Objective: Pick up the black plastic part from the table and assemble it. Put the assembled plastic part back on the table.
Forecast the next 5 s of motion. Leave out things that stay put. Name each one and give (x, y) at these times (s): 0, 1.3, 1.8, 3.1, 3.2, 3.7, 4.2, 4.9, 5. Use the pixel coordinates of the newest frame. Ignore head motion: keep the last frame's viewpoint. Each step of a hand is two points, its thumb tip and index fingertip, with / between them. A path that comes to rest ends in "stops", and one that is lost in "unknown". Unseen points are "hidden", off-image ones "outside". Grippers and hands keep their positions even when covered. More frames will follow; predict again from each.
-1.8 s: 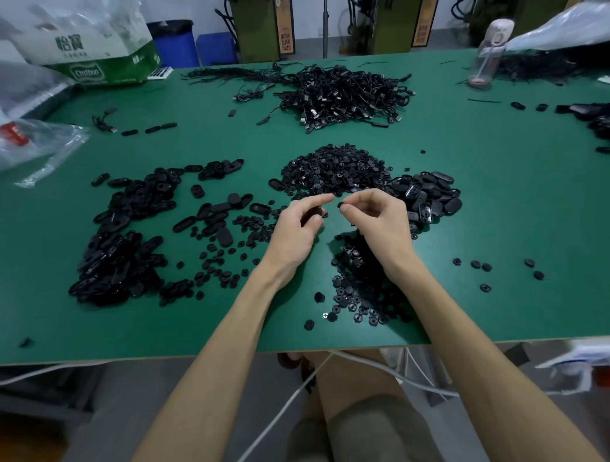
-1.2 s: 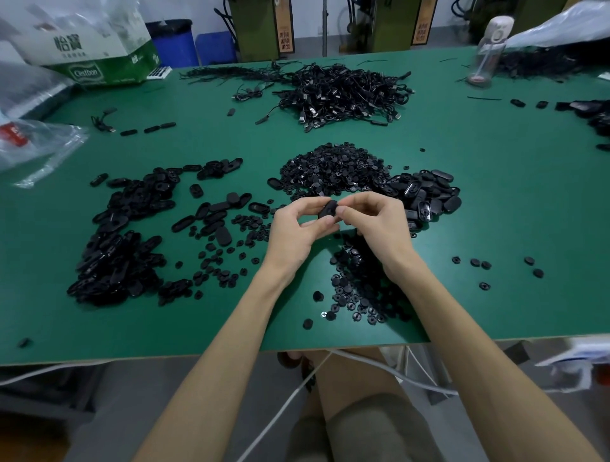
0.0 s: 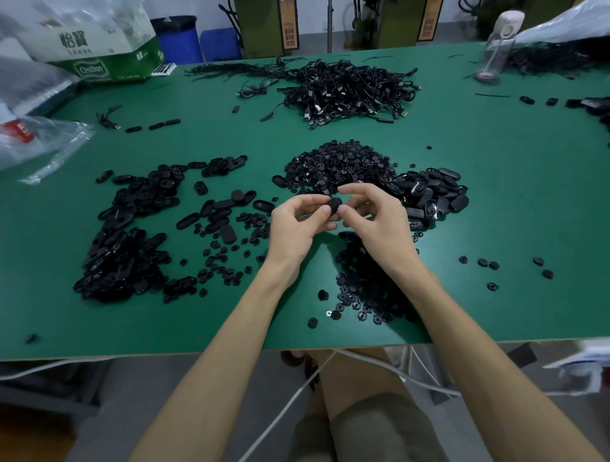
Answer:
black oval plastic part: (334, 205) (336, 213) (405, 180) (413, 172) (413, 172) (413, 172) hidden hidden hidden
black oval plastic part: (238, 161) (238, 161) (238, 161) (249, 170) (265, 166) (330, 196) stops
left hand: (326, 211)/(327, 203) (333, 215)/(334, 206) (303, 205)/(315, 197) (241, 175)/(246, 167) (263, 174)/(266, 161) (331, 203)/(328, 186) (324, 203)/(327, 192) (317, 206)/(323, 190) (318, 207)/(325, 191)
right hand: (343, 209)/(338, 193) (344, 210)/(334, 207) (407, 186)/(408, 169) (323, 226)/(323, 202) (330, 223)/(327, 211) (344, 218)/(344, 217) (354, 199)/(353, 195) (350, 206)/(353, 190) (351, 206)/(354, 190)

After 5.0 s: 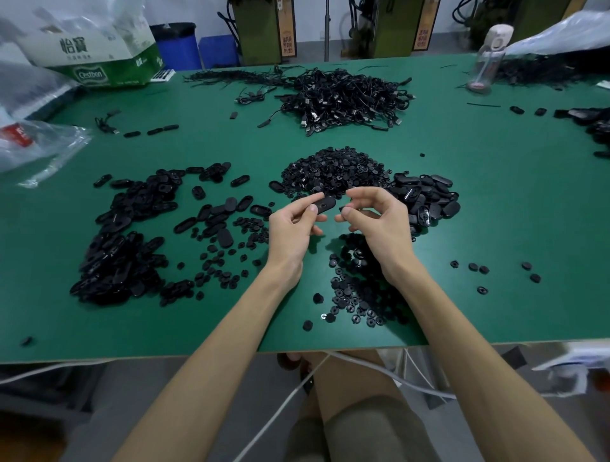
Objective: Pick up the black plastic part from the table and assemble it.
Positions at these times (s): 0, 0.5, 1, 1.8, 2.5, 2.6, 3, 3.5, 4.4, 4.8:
black oval plastic part: (324, 205) (335, 209) (335, 210) (334, 213) (336, 210) (337, 210) (335, 210) (327, 217) (334, 205) (380, 191)
left hand: (313, 211)/(321, 196) (327, 213)/(335, 202) (328, 214)/(335, 204) (331, 222)/(340, 208) (331, 216)/(338, 209) (332, 216)/(338, 208) (332, 216)/(334, 209) (330, 221)/(335, 210) (329, 210)/(331, 202) (304, 210)/(314, 204)
right hand: (346, 211)/(349, 195) (341, 212)/(350, 198) (344, 213)/(350, 199) (346, 220)/(343, 209) (339, 212)/(351, 204) (339, 213)/(348, 209) (342, 213)/(344, 208) (339, 217)/(340, 213) (342, 209)/(339, 197) (395, 195)/(394, 186)

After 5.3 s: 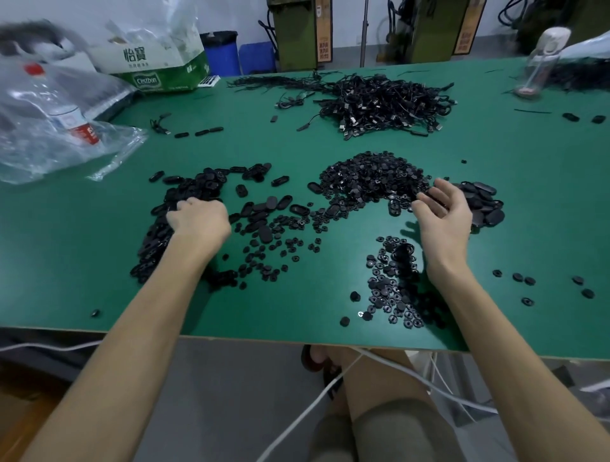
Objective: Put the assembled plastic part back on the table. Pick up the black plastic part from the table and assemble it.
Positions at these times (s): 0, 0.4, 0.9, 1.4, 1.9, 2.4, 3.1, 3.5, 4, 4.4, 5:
black oval plastic part: hidden hidden hidden (335, 206) (360, 216) stops
left hand: (199, 227)/(208, 229) (235, 204)/(243, 204) (315, 216)/(305, 219) (355, 210)/(353, 212) (372, 217)/(374, 217) (371, 216)/(369, 213) (372, 216)/(371, 209) (370, 216)/(369, 208) (371, 216)/(371, 211) (369, 215)/(368, 208) (372, 219)/(369, 206)
right hand: (420, 201)/(440, 178) (386, 213)/(385, 198) (373, 223)/(371, 215) (371, 220)/(368, 213) (380, 213)/(378, 212) (379, 215)/(374, 215) (380, 216)/(378, 212) (377, 214)/(376, 214) stops

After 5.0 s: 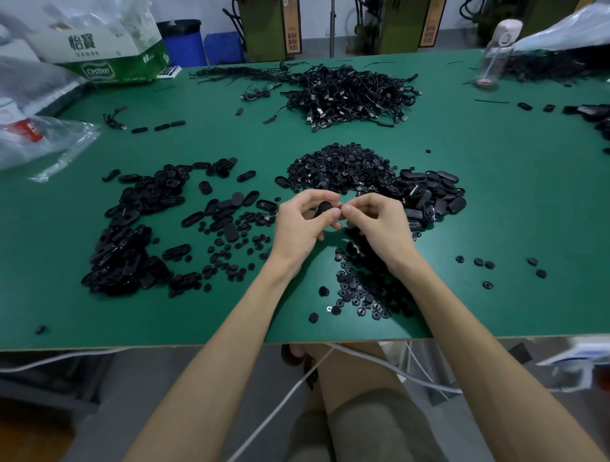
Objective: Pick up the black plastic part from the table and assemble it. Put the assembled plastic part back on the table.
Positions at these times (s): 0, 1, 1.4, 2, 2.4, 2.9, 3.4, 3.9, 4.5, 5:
black oval plastic part: (324, 209) (333, 202) (331, 206) (333, 202) (334, 206) (341, 207) (343, 207) (341, 209) (332, 212) (354, 195)
left hand: (339, 212)/(336, 199) (330, 209)/(327, 201) (321, 211)/(327, 200) (324, 209)/(324, 199) (327, 212)/(329, 200) (336, 214)/(338, 204) (338, 215)/(336, 208) (336, 217)/(333, 210) (333, 219)/(333, 212) (313, 198)/(322, 190)
right hand: (343, 207)/(343, 210) (344, 207)/(343, 206) (346, 212)/(338, 204) (347, 208)/(345, 204) (346, 210)/(346, 206) (349, 209)/(349, 205) (340, 211)/(351, 206) (346, 210)/(346, 205) (341, 214)/(342, 210) (371, 199)/(360, 189)

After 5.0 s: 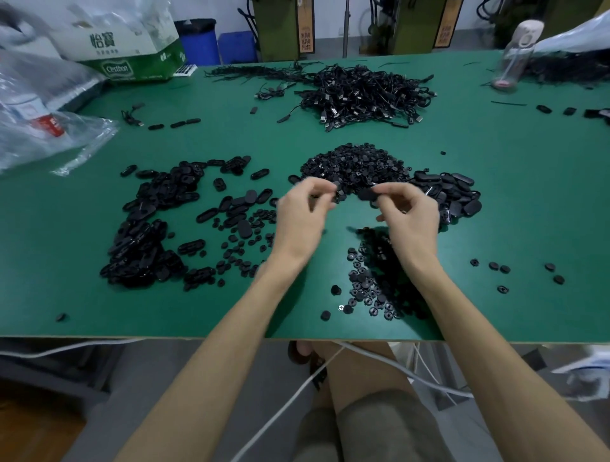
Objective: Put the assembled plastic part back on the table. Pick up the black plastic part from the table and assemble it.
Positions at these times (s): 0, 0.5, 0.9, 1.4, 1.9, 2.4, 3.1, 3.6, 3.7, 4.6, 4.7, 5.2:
black oval plastic part: (368, 194) (422, 177) hidden hidden hidden hidden hidden hidden hidden hidden hidden hidden
black oval plastic part: (192, 247) (257, 222) (310, 202) (339, 208) (334, 201) (347, 205) (343, 204) (345, 200) (347, 200) (347, 201) (347, 199) (348, 205)
left hand: (328, 196)/(336, 189) (179, 235)/(184, 232) (309, 208)/(314, 198) (335, 200)/(350, 208) (330, 212)/(338, 197) (339, 212)/(343, 202) (337, 212)/(341, 202) (346, 209)/(341, 207) (349, 210)/(344, 209) (350, 207)/(349, 207) (350, 206)/(352, 207) (341, 207)/(350, 213)
right hand: (385, 199)/(375, 189) (403, 197)/(425, 170) (342, 227)/(357, 225) (353, 207)/(362, 211) (367, 205)/(366, 200) (363, 206)/(361, 200) (361, 205)/(360, 202) (357, 205)/(358, 203) (357, 207)/(358, 204) (356, 201)/(363, 203) (355, 201)/(362, 204) (360, 198)/(355, 200)

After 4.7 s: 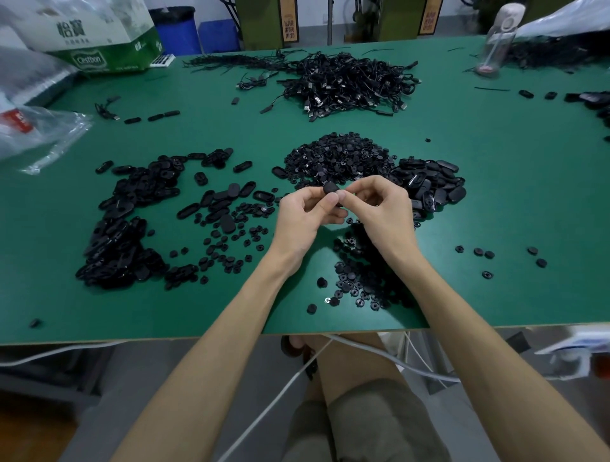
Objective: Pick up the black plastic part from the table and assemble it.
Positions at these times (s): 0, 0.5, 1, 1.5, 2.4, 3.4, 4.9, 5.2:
black oval plastic part: (331, 190) (332, 196) (338, 196) (342, 192) stops
right hand: (339, 191)/(346, 194) (344, 188)/(339, 190) (347, 191)/(342, 190) (348, 191)/(345, 190) (342, 194)/(344, 193) (342, 195)/(339, 184) (342, 198)/(348, 192) (339, 199)/(345, 189)

